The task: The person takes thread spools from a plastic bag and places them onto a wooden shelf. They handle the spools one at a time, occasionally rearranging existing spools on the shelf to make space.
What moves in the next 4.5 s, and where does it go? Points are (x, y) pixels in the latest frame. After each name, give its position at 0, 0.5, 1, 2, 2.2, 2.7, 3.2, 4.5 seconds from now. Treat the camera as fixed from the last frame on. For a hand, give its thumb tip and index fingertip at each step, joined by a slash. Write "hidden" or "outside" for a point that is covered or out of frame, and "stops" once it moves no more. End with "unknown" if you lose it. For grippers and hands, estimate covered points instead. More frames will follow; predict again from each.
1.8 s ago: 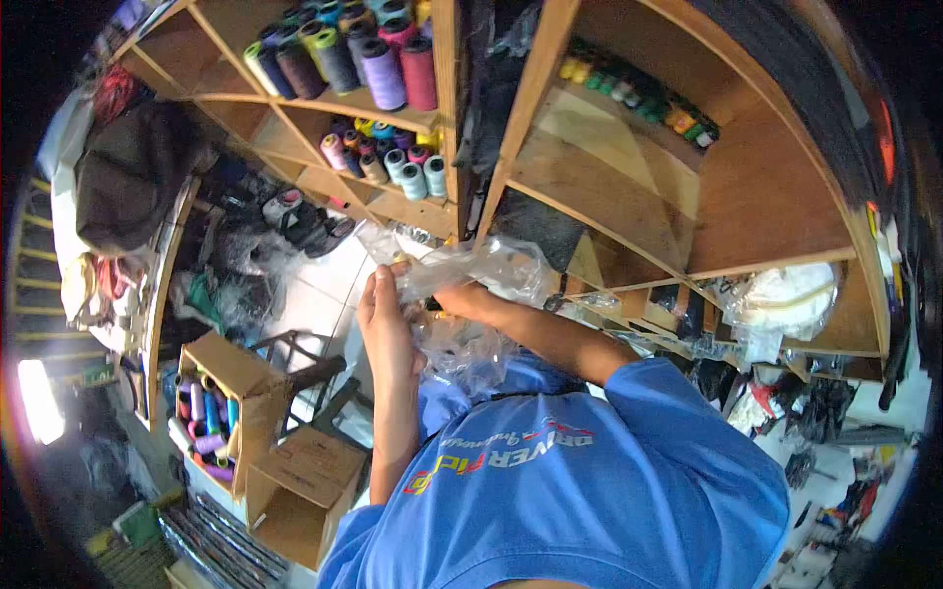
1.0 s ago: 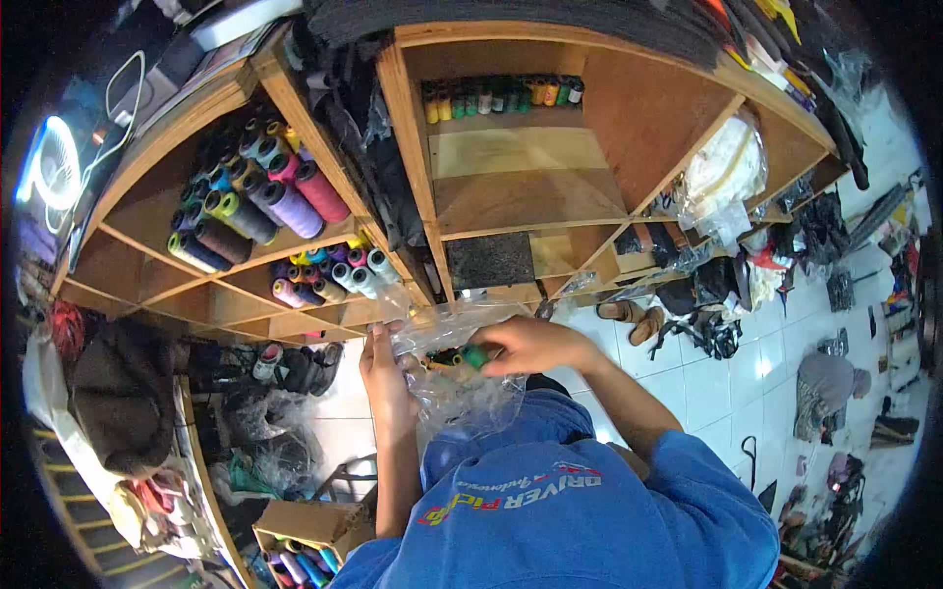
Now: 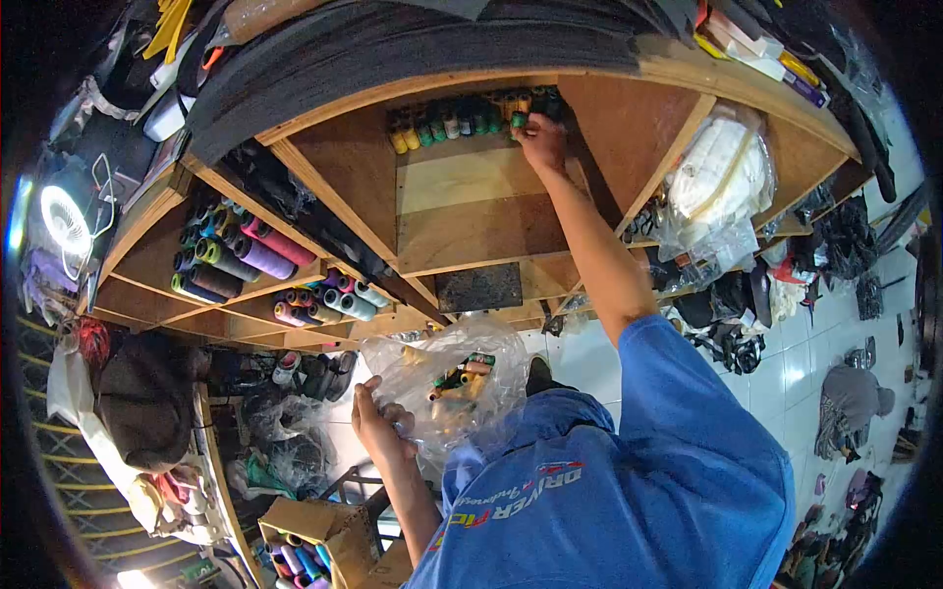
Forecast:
clear plastic bag: (449, 383) (454, 382) (455, 376) (501, 376) (497, 378) (501, 380) (507, 381) (493, 385)
left hand: (355, 387)/(378, 383) (361, 393)/(384, 389) (367, 380)/(389, 375) (415, 352)/(438, 356) (412, 356)/(437, 359) (417, 358)/(440, 361) (421, 357)/(443, 361) (412, 360)/(435, 363)
right hand: (512, 129)/(524, 120) (505, 123)/(516, 110) (499, 166)/(502, 168) (466, 413)/(456, 398) (466, 416)/(452, 403) (479, 424)/(459, 415) (475, 423)/(462, 418) (482, 428)/(470, 422)

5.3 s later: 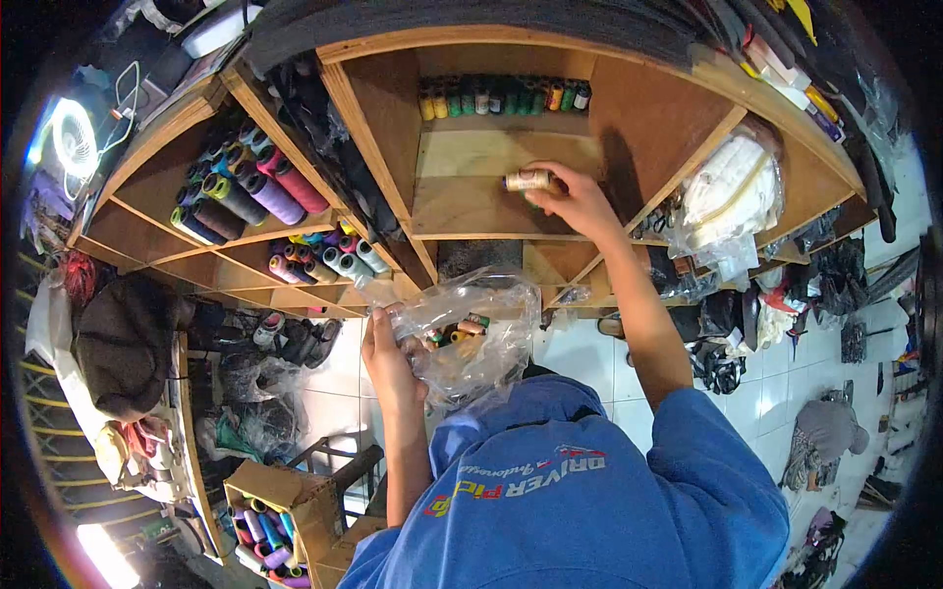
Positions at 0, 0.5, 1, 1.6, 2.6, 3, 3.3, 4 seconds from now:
clear plastic bag: (464, 339) (451, 342) (452, 338) (432, 342) (420, 347) stops
beige thread spool: (528, 180) (520, 169) (574, 119) (554, 99) stops
green thread spool: hidden hidden (528, 174) (528, 174) (528, 174) (528, 174) (528, 174) (573, 120)
left hand: (374, 311)/(400, 308) (357, 326)/(382, 323) (359, 322)/(383, 321) (348, 338)/(374, 335) (339, 355)/(361, 349) (334, 356)/(357, 351) (334, 356)/(357, 353) (340, 348)/(362, 342)
right hand: (529, 198)/(528, 172) (522, 181)/(525, 158) (564, 122)/(584, 121) (546, 106)/(563, 107) (560, 100)/(573, 91) (566, 104)/(577, 98) (567, 110)/(580, 105) (557, 131)/(569, 132)

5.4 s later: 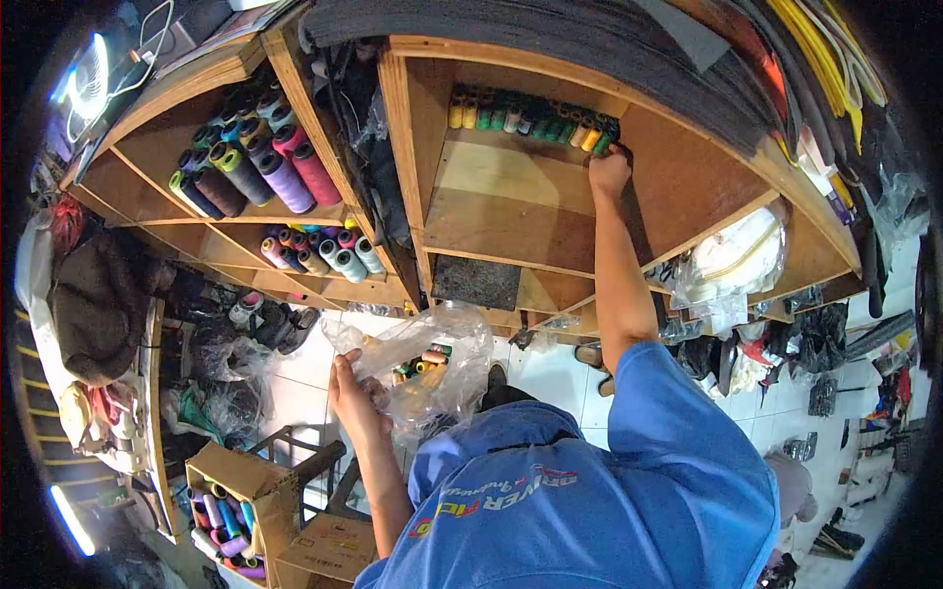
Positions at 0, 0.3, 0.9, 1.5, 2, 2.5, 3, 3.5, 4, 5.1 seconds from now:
clear plastic bag: (424, 368) (425, 370) (427, 370) (424, 370) (417, 370) (427, 385) (421, 375) (428, 362) (412, 374) (396, 368)
green thread spool: hidden hidden hidden hidden hidden hidden (392, 387) (543, 255) (615, 152) (594, 149)
left hand: (336, 358)/(359, 357) (337, 359)/(359, 357) (340, 359)/(362, 358) (338, 360)/(358, 356) (333, 355)/(355, 349) (337, 361)/(361, 357) (320, 369)/(342, 363) (335, 339)/(357, 338) (337, 352)/(359, 349) (318, 353)/(341, 350)
right hand: (596, 155)/(611, 147) (595, 156)/(609, 150) (592, 154)/(610, 146) (590, 157)/(604, 151) (514, 243)/(496, 247) (397, 359)/(390, 338) (398, 399)/(391, 381) (545, 265)/(543, 237) (609, 145)/(618, 136) (592, 147)/(593, 146)

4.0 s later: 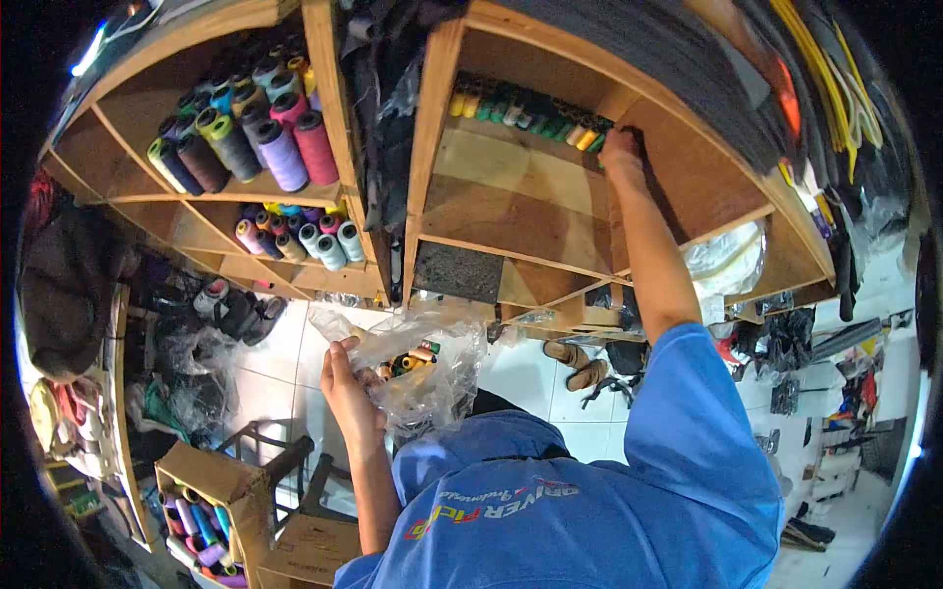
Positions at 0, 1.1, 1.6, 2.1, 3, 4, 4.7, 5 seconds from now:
clear plastic bag: (413, 368) (396, 361) (421, 372) (415, 387) (389, 357) (367, 367) (377, 380) (399, 383)
tan thread spool: hidden hidden hidden hidden (480, 120) (457, 108) stops
left hand: (332, 345)/(354, 342) (311, 346)/(335, 343) (332, 341)/(357, 338) (322, 352)/(351, 349) (284, 345)/(307, 338) (271, 376)/(295, 370) (282, 359)/(307, 354) (305, 364)/(334, 358)
right hand: (602, 146)/(611, 138) (597, 147)/(597, 147) (365, 353)/(355, 334) (381, 408)/(380, 399) (481, 112)/(478, 111) (463, 110)/(463, 112) (392, 363)/(379, 360) (387, 338)/(382, 328)

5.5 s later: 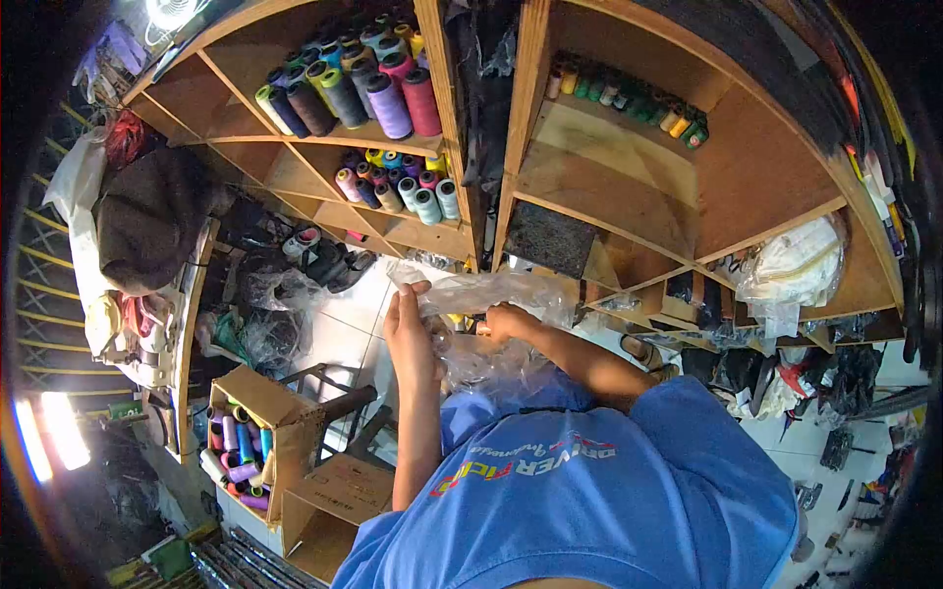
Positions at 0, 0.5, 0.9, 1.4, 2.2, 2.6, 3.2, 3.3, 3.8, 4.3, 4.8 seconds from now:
clear plastic bag: (489, 324) (490, 311) (479, 312) (461, 311) (454, 313) (459, 315) (447, 314) (445, 315) (463, 311) (484, 323) (467, 322)
green thread spool: hidden (494, 308) (590, 114) (567, 91) stops
pale pink thread spool: hidden (511, 296) (618, 110) (580, 90) (602, 101) (589, 97) (582, 92) stops
left hand: (402, 284)/(426, 287) (394, 273)/(418, 273) (387, 280)/(409, 283) (366, 300)/(389, 298) (363, 299)/(388, 299) (366, 304)/(389, 302) (357, 306)/(380, 306) (357, 305)/(378, 304) (364, 291)/(388, 287) (392, 286)/(418, 285) (362, 299)/(387, 296)
right hand: (484, 346)/(494, 328) (501, 321)/(509, 302) (591, 116)/(604, 122) (570, 87)/(583, 93) (586, 99)/(602, 106) (590, 98)/(590, 100) (580, 95)/(587, 95) (583, 97)/(589, 96) (574, 117)/(565, 125) (436, 315)/(426, 306) (442, 333)/(438, 326)

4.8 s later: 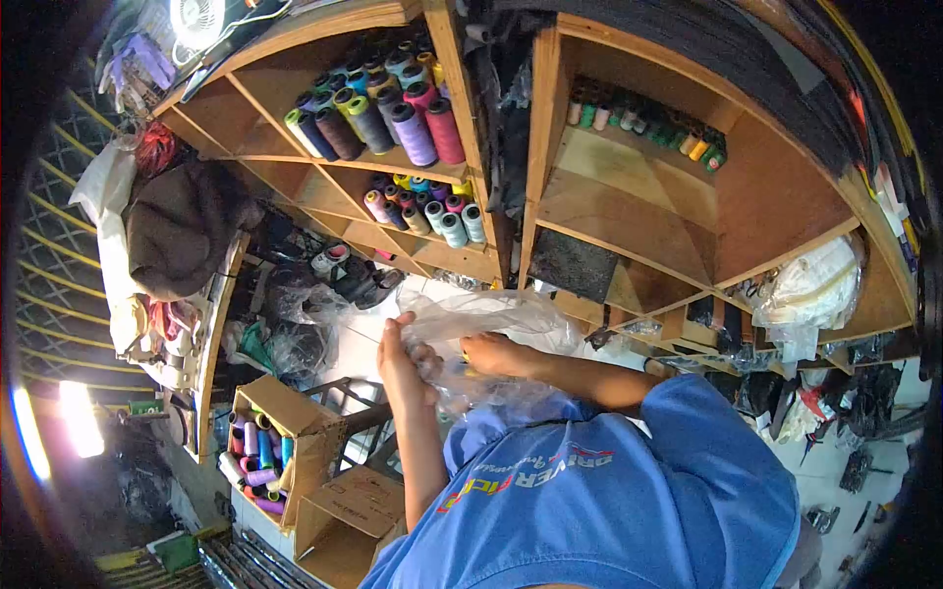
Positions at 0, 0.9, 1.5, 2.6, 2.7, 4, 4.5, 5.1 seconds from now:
clear plastic bag: (486, 346) (462, 333) (473, 339) (528, 363) (527, 365) (551, 342) (547, 333) (518, 323)
yellow thread spool with blue core: (467, 355) (620, 125) (593, 162) (516, 257) (524, 270) (540, 205) (648, 167) (614, 122)
left hand: (386, 321)/(411, 319) (366, 317)/(388, 312) (414, 300)/(420, 293) (503, 294)/(513, 280) (501, 299)/(510, 290) (535, 286)/(529, 238) (492, 274)/(483, 239) (459, 279)/(444, 253)
right hand: (464, 355)/(460, 347) (617, 118)/(625, 107) (614, 173)/(605, 138) (544, 282)/(528, 222) (546, 283)/(519, 231) (558, 218)/(564, 191) (663, 169)/(662, 169) (617, 124)/(624, 118)

